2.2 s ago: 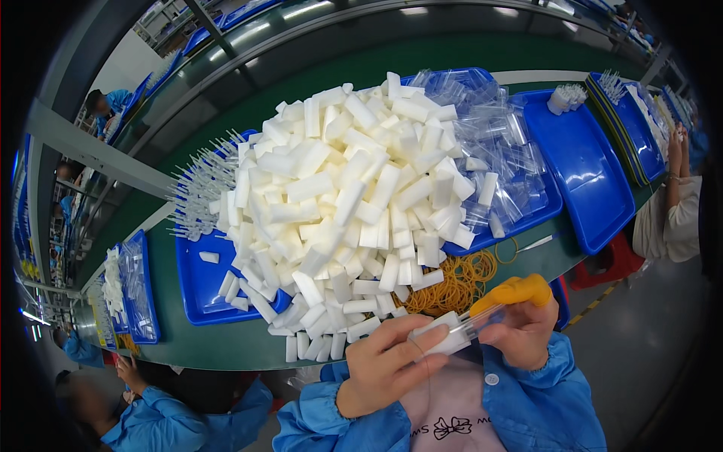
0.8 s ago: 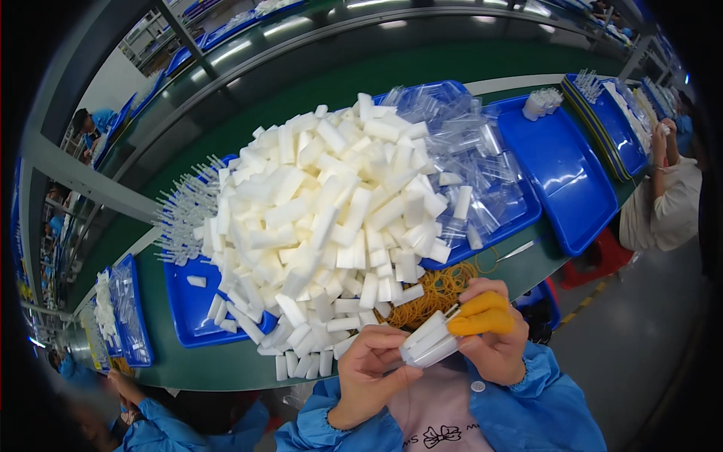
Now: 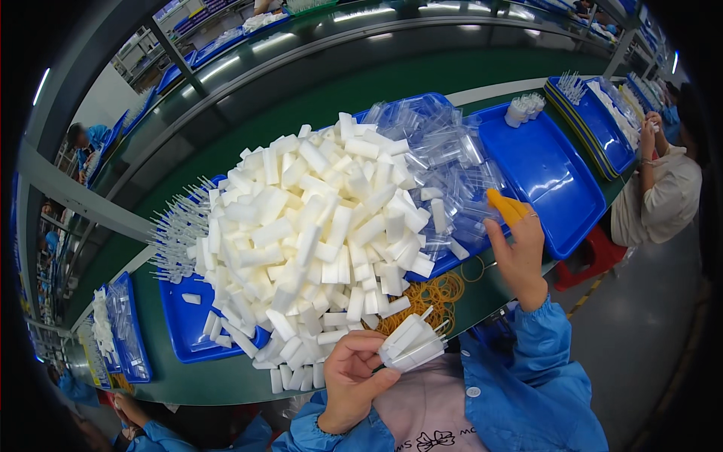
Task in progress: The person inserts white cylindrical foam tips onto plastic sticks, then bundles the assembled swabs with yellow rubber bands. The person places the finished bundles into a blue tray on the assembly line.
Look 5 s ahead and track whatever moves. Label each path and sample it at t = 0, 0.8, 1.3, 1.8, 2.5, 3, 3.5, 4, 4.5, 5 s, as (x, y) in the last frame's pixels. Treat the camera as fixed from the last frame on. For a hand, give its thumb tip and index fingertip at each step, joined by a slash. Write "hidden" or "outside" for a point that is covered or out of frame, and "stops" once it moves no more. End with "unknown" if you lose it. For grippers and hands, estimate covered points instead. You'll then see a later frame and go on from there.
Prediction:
bundle of white foam swabs: (411, 344) (417, 345) (421, 349) (428, 357) (420, 350) (423, 349) (406, 348) (409, 344) (418, 349) (424, 356)
clear plastic sleeve: (488, 211) (471, 301) (456, 318) (454, 336) (455, 346) hidden hidden hidden hidden hidden
clear plastic sleeve: hidden hidden hidden hidden hidden hidden (483, 242) (505, 258) (462, 324) (461, 333)
left hand: (398, 373)/(381, 344) (408, 378)/(382, 353) (419, 384)/(405, 348) (417, 389)/(418, 357) (401, 374)/(391, 337) (402, 377)/(393, 341) (383, 371)/(377, 336) (390, 371)/(378, 337) (406, 379)/(388, 346) (413, 391)/(412, 353)
right hand: (488, 223)/(492, 198) (487, 292)/(477, 266) (466, 317)/(459, 292) (465, 332)/(456, 305) (464, 352)/(472, 328) (471, 327)/(474, 302) (479, 247)/(490, 234) (514, 264)/(510, 250) (474, 332)/(467, 297) (478, 339)/(471, 309)

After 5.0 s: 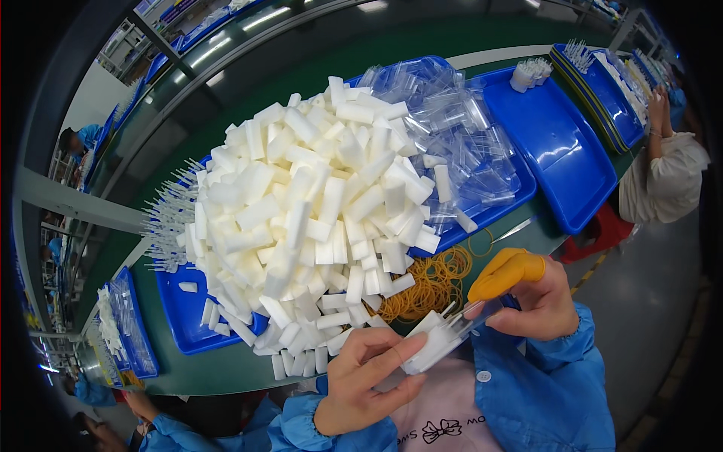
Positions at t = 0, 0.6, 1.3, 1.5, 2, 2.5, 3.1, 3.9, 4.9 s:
bundle of white foam swabs: (430, 342) (414, 319) (423, 346) (421, 338) (409, 338) (420, 331) (424, 334) (421, 321) (437, 354)
clear plastic sleeve: (471, 319) (452, 306) (438, 350) hidden hidden hidden hidden hidden hidden
clear plastic sleeve: hidden hidden hidden hidden (502, 198) (480, 295) (467, 304) (459, 311) hidden
left hand: (419, 380)/(418, 340) (405, 354)/(385, 320) (409, 376)/(390, 343) (398, 367)/(382, 335) (386, 364)/(374, 331) (413, 363)/(384, 330) (414, 366)/(388, 331) (412, 351)/(394, 314) (413, 377)/(406, 348)
right hand: (490, 325)/(482, 292) (472, 307)/(469, 279) (453, 361)/(456, 333) (470, 318)/(467, 287) (506, 203)/(513, 187) (496, 284)/(489, 254) (475, 299)/(475, 271) (473, 310)/(474, 283) (460, 351)/(467, 329)

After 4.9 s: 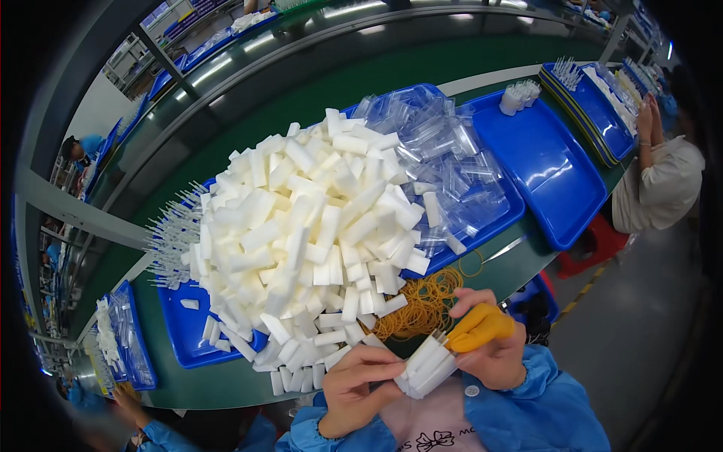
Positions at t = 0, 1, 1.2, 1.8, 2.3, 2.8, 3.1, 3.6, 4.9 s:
bundle of white foam swabs: (428, 367) (438, 367) (434, 359) (408, 350) (412, 347) (417, 350) (417, 348) (421, 347) (424, 378)
clear plastic sleeve: hidden hidden hidden (470, 226) (477, 315) (457, 326) (454, 327) (447, 331) hidden
left hand: (406, 389)/(399, 362) (413, 389)/(405, 371) (418, 392)/(403, 350) (398, 378)/(379, 340) (405, 374)/(385, 339) (411, 379)/(392, 348) (410, 376)/(394, 348) (411, 376)/(410, 349) (417, 370)/(446, 349)
right hand: (449, 363)/(455, 343) (459, 360)/(464, 342) (460, 356)/(463, 337) (476, 234)/(486, 222) (487, 318)/(482, 292) (471, 310)/(472, 301) (463, 309)/(464, 305) (453, 319)/(456, 309) (429, 403)/(405, 351)

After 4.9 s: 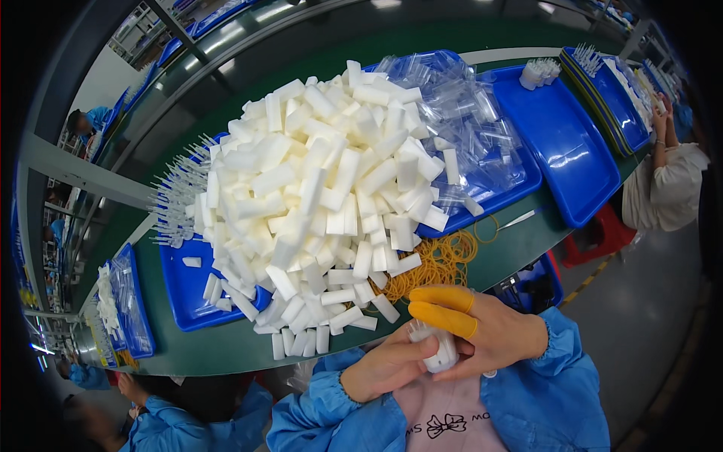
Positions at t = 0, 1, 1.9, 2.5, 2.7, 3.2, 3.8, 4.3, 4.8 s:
bundle of white foam swabs: (435, 345) (418, 333) (437, 324) (436, 319) (405, 330) (424, 349) (411, 322) (415, 315) (418, 319)
metal tweezers: (517, 220) (517, 220) (517, 220) (517, 220) (517, 220) (517, 220) (517, 220) (549, 249) (536, 246)
yellow rubber band: (486, 228) (486, 228) (447, 304) (435, 332) (440, 317) (429, 330) (412, 339) (405, 327) (410, 329)
left hand: (429, 335)/(457, 317) (398, 316)/(446, 302) (465, 331)/(446, 272) (456, 339)/(459, 306) (438, 352)/(438, 301) (437, 351)/(431, 284) (435, 352)/(427, 279) (436, 340)/(424, 292) (437, 326)/(423, 291)
right hand: (438, 374)/(419, 313) (453, 337)/(447, 282) (463, 304)/(468, 293) (434, 368)/(420, 364) (456, 345)/(460, 326) (480, 343)/(454, 311) (506, 257)/(504, 232) (536, 242)/(541, 217) (508, 258)/(498, 257)

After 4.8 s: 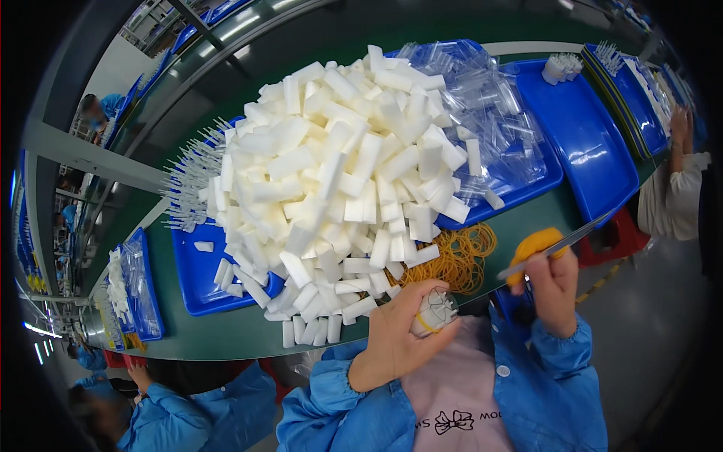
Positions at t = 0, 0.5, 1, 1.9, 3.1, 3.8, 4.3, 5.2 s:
bundle of white foam swabs: (434, 313) (434, 311) (439, 309) (448, 312) (435, 325) (441, 327) (444, 330) (438, 329)
metal tweezers: (557, 245) (505, 269) (512, 277) (521, 260) (511, 267) (490, 257) (503, 265) (508, 256)
yellow rubber band: (425, 323) (428, 319) (433, 318) (443, 315) (435, 329) (436, 328) stops
left hand: (452, 321)/(440, 285) (451, 315)/(441, 280) (452, 316)/(445, 278) (465, 320)/(457, 281) (443, 342)/(454, 298) (455, 347)/(455, 295) (454, 349)/(458, 301) (435, 331)/(461, 307)
right hand: (528, 255)/(517, 254) (473, 290)/(463, 290) (478, 297)/(470, 290) (486, 286)/(475, 281) (481, 294)/(466, 289) (470, 291)/(458, 287) (467, 299)/(466, 290) (479, 284)/(471, 281)

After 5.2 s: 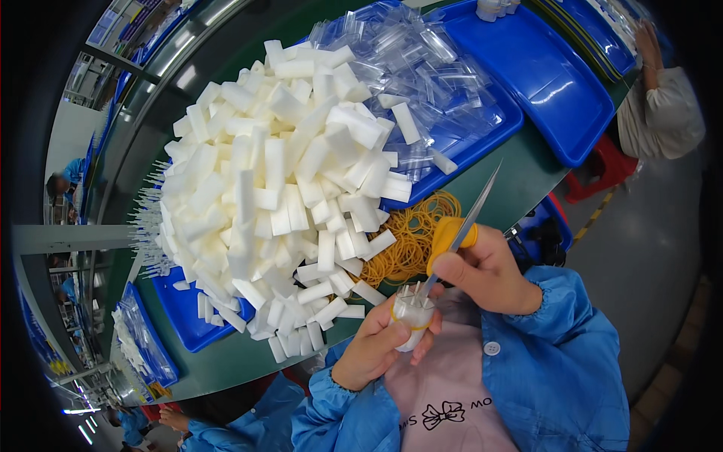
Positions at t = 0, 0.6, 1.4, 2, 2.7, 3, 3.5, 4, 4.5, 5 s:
bundle of white foam swabs: (411, 320) (397, 316) (413, 305) (412, 305) (413, 303) (409, 296) (406, 300) (418, 302) stops
metal tweezers: (464, 229) (532, 200) (506, 175) (506, 175) (506, 175) (506, 175) (505, 173) (540, 164) (478, 250) (473, 238)
yellow rubber band: (410, 325) (399, 319) (411, 299) (408, 297) (409, 300) (407, 298) (405, 306) (414, 309) (417, 309) (418, 305)
left hand: (404, 325)/(435, 289) (373, 307)/(433, 287) (377, 294)/(430, 276) (390, 306)/(418, 279) (406, 317)/(423, 274) (422, 315)/(414, 258) (443, 322)/(411, 253) (448, 314)/(426, 258) (444, 314)/(426, 265) (443, 310)/(425, 261)
right hand: (439, 268)/(431, 264) (485, 217)/(481, 206) (437, 346)/(426, 262) (415, 339)/(407, 271) (424, 333)/(416, 269) (429, 320)/(417, 270) (522, 171)/(518, 159) (527, 176)/(525, 167) (465, 256)/(449, 257) (463, 244)/(449, 247)

